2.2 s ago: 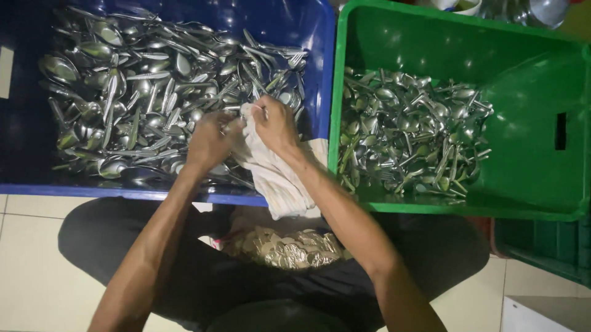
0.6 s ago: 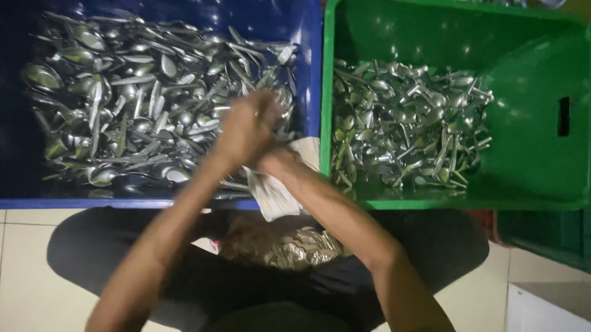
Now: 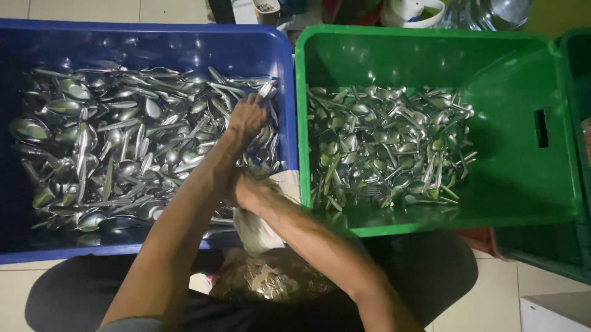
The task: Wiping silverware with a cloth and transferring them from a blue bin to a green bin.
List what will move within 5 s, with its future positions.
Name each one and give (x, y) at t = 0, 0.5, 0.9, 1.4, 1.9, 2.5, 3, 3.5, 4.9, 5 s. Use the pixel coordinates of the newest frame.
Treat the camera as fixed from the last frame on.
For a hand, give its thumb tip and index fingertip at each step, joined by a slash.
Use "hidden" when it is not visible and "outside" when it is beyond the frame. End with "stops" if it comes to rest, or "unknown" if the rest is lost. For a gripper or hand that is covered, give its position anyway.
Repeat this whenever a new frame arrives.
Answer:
white striped cloth: (268, 214) (259, 210) (237, 189) (255, 197) (247, 187) (247, 192) (255, 205) (243, 196) (253, 194) (253, 193)
steel spoon: hidden hidden (172, 138) (186, 140) (184, 151) (184, 136) (183, 138) (182, 140) (194, 121) (197, 116)
left hand: (259, 117)/(259, 112) (160, 130)/(160, 106) (158, 143)/(156, 144) (179, 146)/(180, 145) (161, 145)/(164, 144) (195, 141)/(208, 142) (208, 156)/(218, 169) (173, 149)/(191, 158) (238, 170)/(229, 184) (231, 165)/(220, 187)
right hand: (223, 184)/(226, 182) (225, 189)/(219, 176) (202, 128)/(205, 122) (208, 131)/(209, 130) (226, 130)/(220, 122) (207, 147)/(212, 148) (210, 142)/(208, 136) (225, 138)/(227, 133) (227, 122)/(227, 116) (229, 119)/(230, 114)

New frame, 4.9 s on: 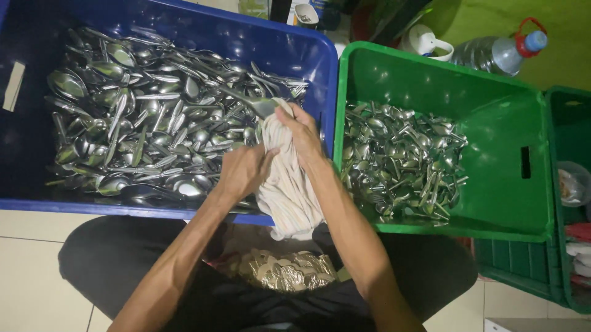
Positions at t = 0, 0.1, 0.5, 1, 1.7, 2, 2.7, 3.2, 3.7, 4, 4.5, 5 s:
white striped cloth: (287, 177) (287, 177) (281, 183) (285, 186) (285, 189) (283, 184) (280, 187) (287, 193) (288, 194) (287, 199) (282, 204) (284, 195)
steel spoon: (248, 101) (251, 97) (212, 108) (229, 113) (251, 120) (249, 133) (215, 130) (203, 129) (192, 129) hidden hidden hidden
left hand: (276, 154)/(262, 166) (275, 146)/(255, 167) (205, 106)/(219, 103) (242, 130)/(246, 134) (243, 143)/(241, 123) (245, 144)/(244, 127) (202, 104)/(216, 94) (246, 124)/(256, 114) (172, 107)/(185, 98) (321, 78)/(307, 57) (282, 122)/(276, 128) (189, 95)/(180, 75)
right hand: (278, 107)/(277, 102) (281, 105)/(279, 101) (253, 136)/(246, 128) (253, 126)/(243, 119) (251, 139)/(246, 134) (266, 119)/(264, 115) (253, 139)/(254, 127) (252, 127)/(248, 120) (243, 184)/(247, 182) (240, 181)/(245, 182) (226, 182)/(230, 179) (246, 165)/(243, 154)

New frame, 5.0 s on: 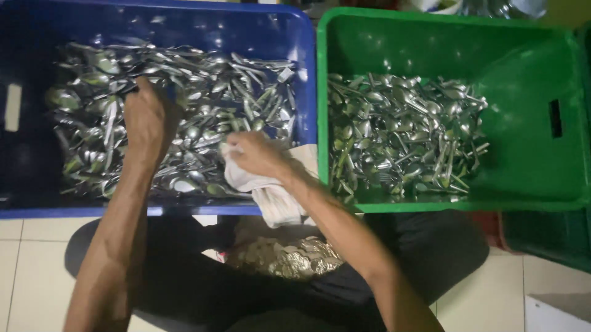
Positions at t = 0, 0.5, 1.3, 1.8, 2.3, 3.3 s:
white striped cloth: (277, 186) (280, 154) (277, 164) (240, 158) (187, 116) (249, 177)
steel spoon: hidden (168, 94) (232, 119) (193, 97) (128, 43) (184, 101)
left hand: (158, 97)/(148, 78) (127, 95)/(125, 99) (210, 107)/(219, 127) (147, 87)/(149, 92) (65, 38)/(69, 44) (176, 82)/(177, 84)
right hand: (233, 160)/(230, 150) (297, 92)/(293, 85) (293, 107)/(288, 100) (236, 146)/(226, 128) (217, 54)/outside (200, 121)/(215, 133)

